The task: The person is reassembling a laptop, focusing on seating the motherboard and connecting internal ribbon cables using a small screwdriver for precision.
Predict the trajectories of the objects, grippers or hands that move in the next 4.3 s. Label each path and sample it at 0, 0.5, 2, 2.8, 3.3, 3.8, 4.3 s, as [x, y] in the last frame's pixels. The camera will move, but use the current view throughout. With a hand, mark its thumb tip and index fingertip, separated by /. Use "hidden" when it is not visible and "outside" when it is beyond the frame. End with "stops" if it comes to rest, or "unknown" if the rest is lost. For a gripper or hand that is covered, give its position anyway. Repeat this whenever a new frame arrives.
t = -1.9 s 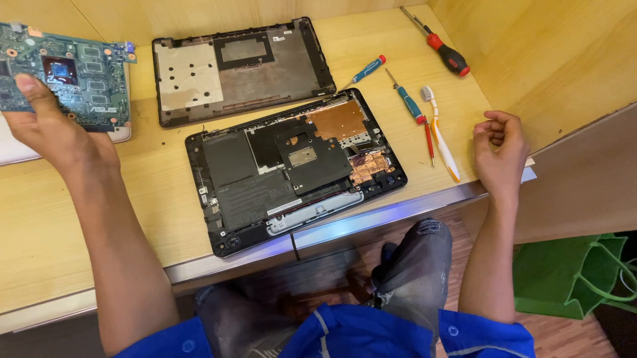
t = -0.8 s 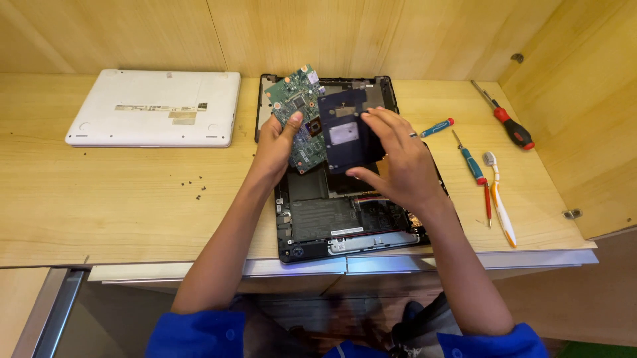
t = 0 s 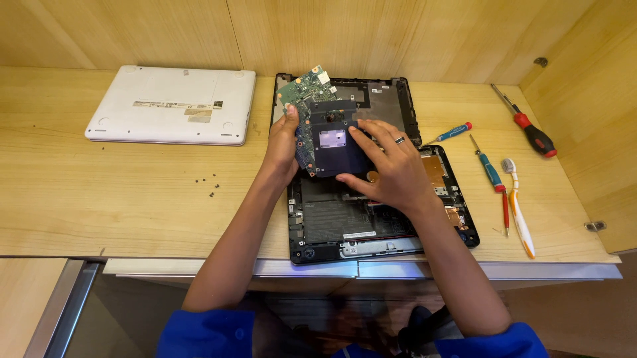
green laptop motherboard: [314, 121] [312, 111] [335, 135] [336, 141] [334, 139] stops
black and silver metal heat shield plate: [338, 138] [345, 127] [351, 137] [341, 140] [339, 142] [334, 142] [334, 150]
left hand: [292, 104]/[312, 108] [295, 120]/[310, 117] [320, 113]/[336, 125] [317, 111]/[339, 127] [325, 120]/[335, 132] [321, 118]/[332, 129] [330, 126]/[334, 136]
right hand: [338, 174]/[349, 131] [334, 157]/[370, 122] [354, 168]/[367, 126] [345, 174]/[354, 136] [347, 174]/[357, 133] [361, 158]/[373, 123] [355, 160]/[363, 124]

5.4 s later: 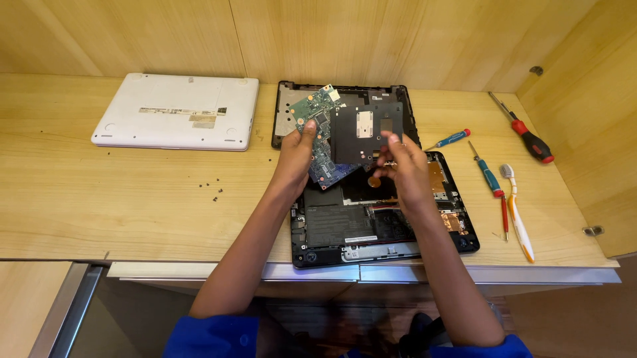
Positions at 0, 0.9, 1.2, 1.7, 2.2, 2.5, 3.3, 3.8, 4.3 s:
black and silver metal heat shield plate: [366, 131] [364, 131] [343, 138] [336, 141] [336, 141] [336, 139] [334, 140] [330, 124] [346, 107]
left hand: [309, 126]/[319, 136] [301, 121]/[308, 129] [306, 114]/[320, 119] [331, 124]/[331, 128] [331, 125]/[333, 129] [325, 123]/[330, 127] [328, 125]/[329, 125] [319, 116]/[320, 121] [291, 125]/[295, 128]
right hand: [394, 137]/[380, 134] [389, 149]/[385, 144] [370, 152]/[362, 166] [363, 156]/[359, 174] [366, 159]/[382, 179] [369, 157]/[375, 156] [359, 151]/[363, 148] [354, 133]/[360, 122] [379, 111]/[374, 102]

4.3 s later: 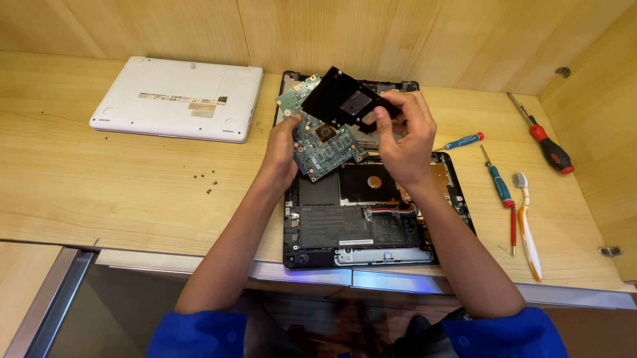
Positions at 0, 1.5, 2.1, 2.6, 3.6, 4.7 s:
green laptop motherboard: [318, 129] [335, 137] [328, 132] [327, 130] [292, 105] [296, 107]
black and silver metal heat shield plate: [348, 101] [358, 140] [383, 118] [386, 111] [315, 135] [322, 137]
left hand: [294, 116]/[300, 120] [340, 131]/[338, 134] [315, 115]/[311, 113] [304, 114]/[310, 122] [258, 95]/[283, 104] [302, 111]/[299, 111]
right hand: [383, 107]/[379, 97] [376, 104]/[383, 88] [397, 111]/[410, 75] [413, 101]/[415, 90] [347, 139]/[349, 150] [357, 146]/[351, 126]

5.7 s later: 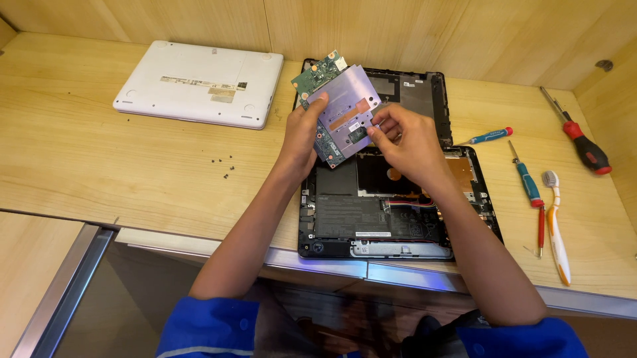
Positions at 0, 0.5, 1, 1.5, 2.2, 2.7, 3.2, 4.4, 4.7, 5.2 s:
green laptop motherboard: [330, 107] [330, 107] [324, 108] [329, 116] [337, 118] [337, 115] [338, 114] [357, 131] stops
black and silver metal heat shield plate: [344, 111] [343, 117] [343, 120] [397, 137] [360, 134] [352, 132] [352, 128] [368, 145] stops
left hand: [327, 89]/[333, 100] [325, 93]/[331, 101] [308, 88]/[321, 97] [303, 94]/[313, 104] [348, 104]/[345, 110] [342, 98]/[345, 105] [344, 95]/[345, 105] [366, 112]/[362, 125] [371, 122]/[364, 130] [366, 121]/[360, 130]
right hand: [371, 132]/[375, 125] [349, 152]/[366, 116] [373, 157]/[362, 118] [389, 108]/[392, 113] [407, 108]/[386, 90] [372, 133]/[373, 131] [366, 128]/[376, 108] [374, 121]/[392, 102] [377, 117]/[394, 103] [373, 120]/[383, 109]

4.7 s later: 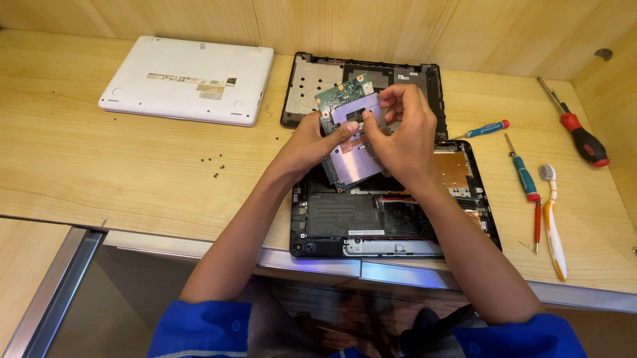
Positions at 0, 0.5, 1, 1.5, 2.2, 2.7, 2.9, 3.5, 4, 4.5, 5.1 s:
green laptop motherboard: [348, 129] [348, 131] [352, 132] [352, 128] [323, 109] [324, 108] [323, 108] [318, 103] [317, 102] stops
black and silver metal heat shield plate: [356, 139] [355, 142] [356, 140] [354, 136] [335, 114] stops
left hand: [361, 118]/[355, 127] [357, 117]/[351, 126] [352, 113]/[350, 125] [348, 102]/[348, 117] [318, 82]/[323, 93] [317, 79]/[329, 93] [295, 80]/[322, 81] [294, 81]/[319, 77] [286, 83]/[314, 78] [297, 83]/[317, 83] [309, 83]/[318, 92]
right hand: [368, 113]/[385, 98] [364, 116]/[374, 105] [365, 109]/[383, 99] [363, 114]/[379, 99] [339, 142]/[366, 91] [335, 158]/[363, 90] [337, 157]/[367, 91] [339, 156]/[364, 92] stops

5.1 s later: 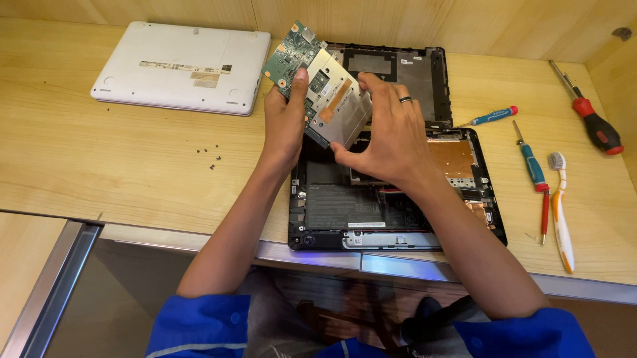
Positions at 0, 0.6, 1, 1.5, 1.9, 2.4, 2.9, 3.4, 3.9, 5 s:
green laptop motherboard: [312, 83] [331, 78] [330, 69] [350, 128] [362, 138] [359, 139] [362, 129] [344, 94] [344, 100] [349, 98]
black and silver metal heat shield plate: [334, 99] [349, 103] [347, 90] hidden hidden hidden hidden [344, 119] [347, 125] [353, 119]
left hand: [305, 65]/[315, 75] [325, 69]/[327, 84] [352, 97]/[350, 89] [366, 122]/[356, 106] [358, 130]/[367, 126] [363, 125]/[362, 134] [359, 121]/[354, 111] [350, 97]/[345, 108] [354, 95]/[349, 106] [355, 109]/[350, 107]
right hand: [337, 147]/[362, 77] [360, 103]/[359, 99] [368, 95]/[368, 91] [357, 116]/[368, 97] [372, 119]/[378, 109] [377, 121]/[373, 112] [368, 117]/[368, 102] [356, 116]/[357, 115] [363, 105]/[362, 111] [364, 104]/[361, 115]

